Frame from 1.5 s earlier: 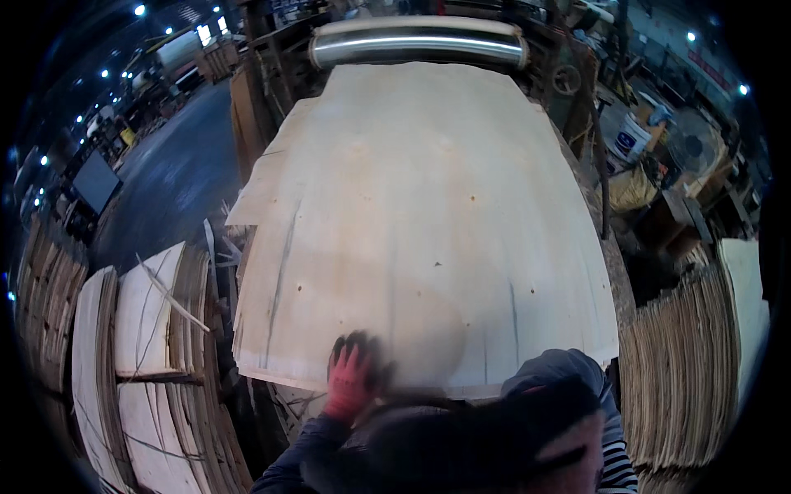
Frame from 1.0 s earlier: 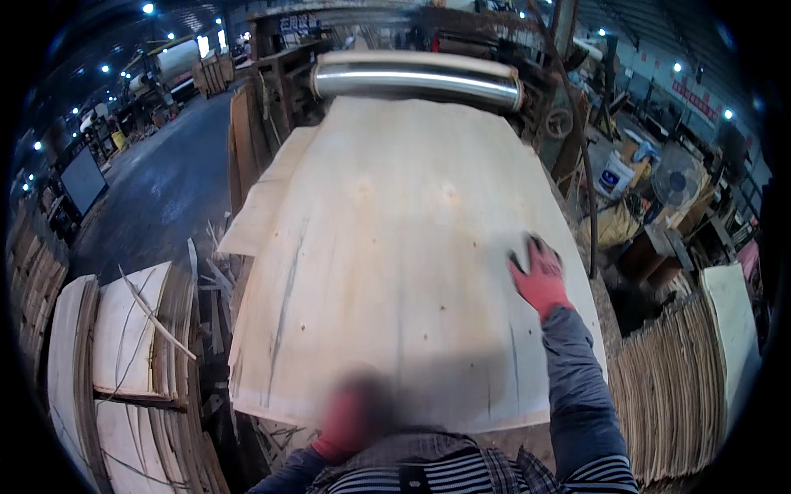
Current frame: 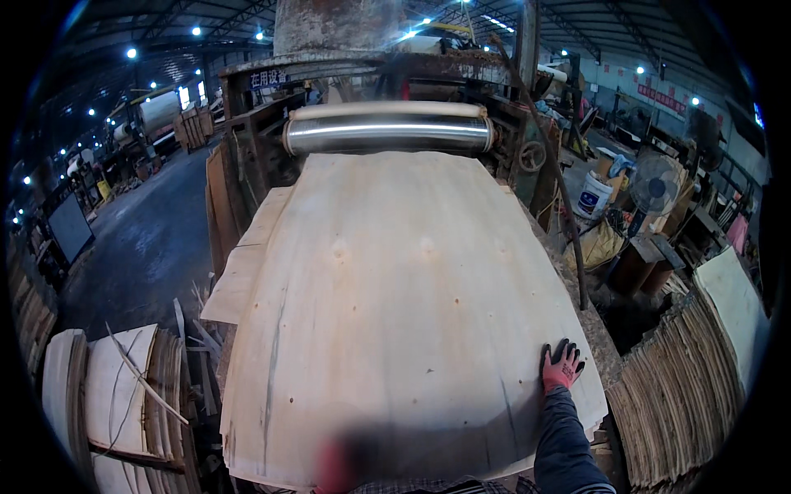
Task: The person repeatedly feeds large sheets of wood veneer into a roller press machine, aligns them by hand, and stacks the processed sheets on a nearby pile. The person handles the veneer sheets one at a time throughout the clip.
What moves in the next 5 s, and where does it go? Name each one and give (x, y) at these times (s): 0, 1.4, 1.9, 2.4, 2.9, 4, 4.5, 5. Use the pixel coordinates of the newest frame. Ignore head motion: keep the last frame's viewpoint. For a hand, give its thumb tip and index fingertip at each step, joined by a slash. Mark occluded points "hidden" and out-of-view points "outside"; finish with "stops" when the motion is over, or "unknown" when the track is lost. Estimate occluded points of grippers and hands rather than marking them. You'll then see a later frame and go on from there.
left hand: (364, 453)/(362, 440) (363, 452)/(361, 439) outside outside (375, 449)/(388, 438) stops

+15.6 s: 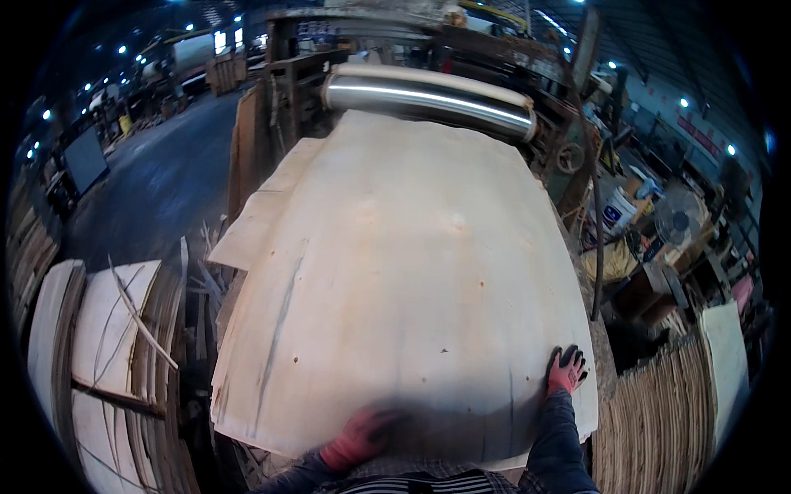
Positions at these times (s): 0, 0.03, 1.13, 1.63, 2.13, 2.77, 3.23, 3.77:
left hand: (389, 431)/(406, 415) (390, 431)/(407, 414) (392, 430)/(408, 413) (380, 430)/(390, 409) (259, 395)/(224, 372) (220, 360)/(212, 367) (229, 363)/(224, 373) (229, 362)/(223, 371)

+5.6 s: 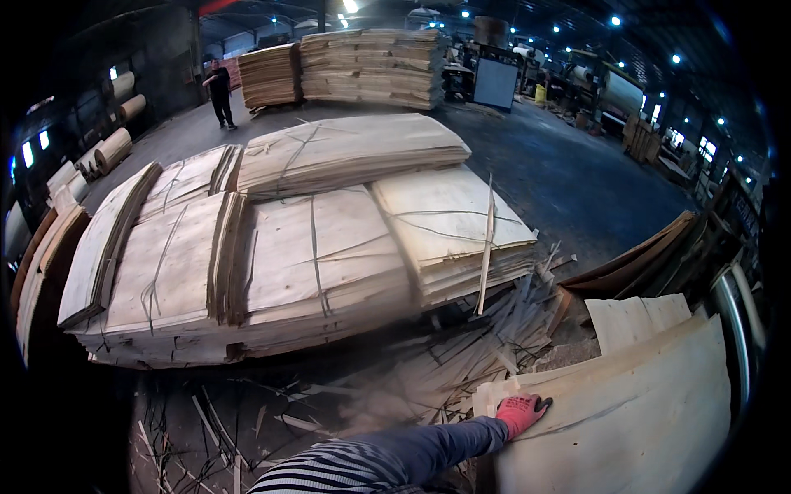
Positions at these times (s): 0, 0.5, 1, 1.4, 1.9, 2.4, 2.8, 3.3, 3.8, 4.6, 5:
pale veneer sheet with grey streaks: (643, 420) (643, 420) (646, 451) (657, 434) (651, 429) (660, 443) (697, 441) (693, 432) (694, 434) (723, 395) (723, 395)
tan veneer sheet with small brown knots: hidden hidden outside outside outside outside outside outside outside outside (633, 450)
left hand: (546, 406)/(535, 402) (549, 415)/(540, 417) (640, 400)/(627, 406) (578, 391)/(603, 380) (505, 384)/(519, 376) (523, 395)/(531, 388) (532, 397)/(522, 392) (521, 399)/(510, 396) (520, 397)/(512, 396) (510, 398)/(504, 396) (558, 418)/(579, 405)

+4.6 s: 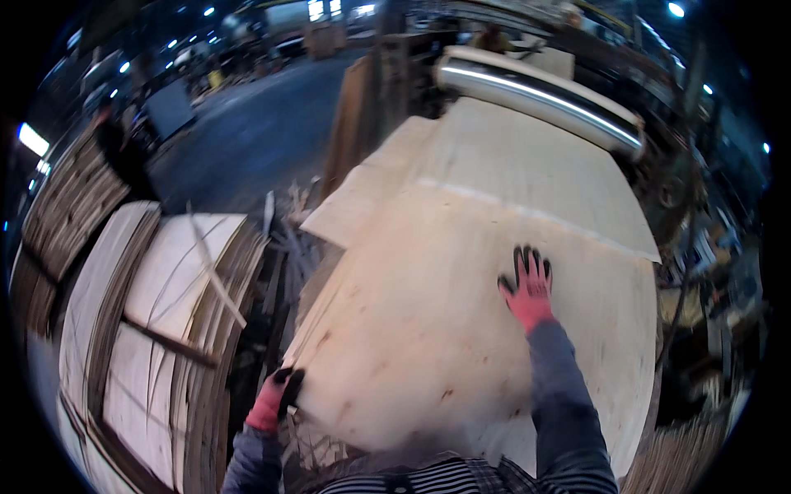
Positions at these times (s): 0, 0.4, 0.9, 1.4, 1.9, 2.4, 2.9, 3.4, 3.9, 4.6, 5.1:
tan veneer sheet with small brown knots: (476, 290) (454, 297) (424, 331) (511, 202) (514, 140) (514, 140) hidden hidden hidden hidden hidden
pale veneer sheet with large reddish knots: hidden hidden hidden (471, 374) (471, 374) (480, 282) (476, 256) (525, 179) (461, 178) hidden hidden
pale veneer sheet with darker side bands: hidden hidden hidden hidden hidden hidden hidden (483, 325) (493, 302) (504, 230) (552, 176)
left hand: (301, 374)/(302, 373) (298, 386)/(309, 355) (281, 464)/(303, 449) (318, 392)/(309, 360) (317, 398)/(312, 369) (330, 411)/(338, 363) (287, 366)/(288, 337) (334, 395)/(321, 352) (337, 412)/(352, 372) (300, 338)/(296, 308) (300, 366)/(296, 335)
right hand: (505, 280)/(522, 249) (465, 467)/(487, 434) outside (526, 327)/(530, 296) (463, 378)/(484, 339) (464, 479)/(504, 458) (503, 472)/(522, 440) (544, 270)/(558, 248) (468, 484)/(503, 451) (510, 404)/(517, 370) (489, 304)/(502, 277)

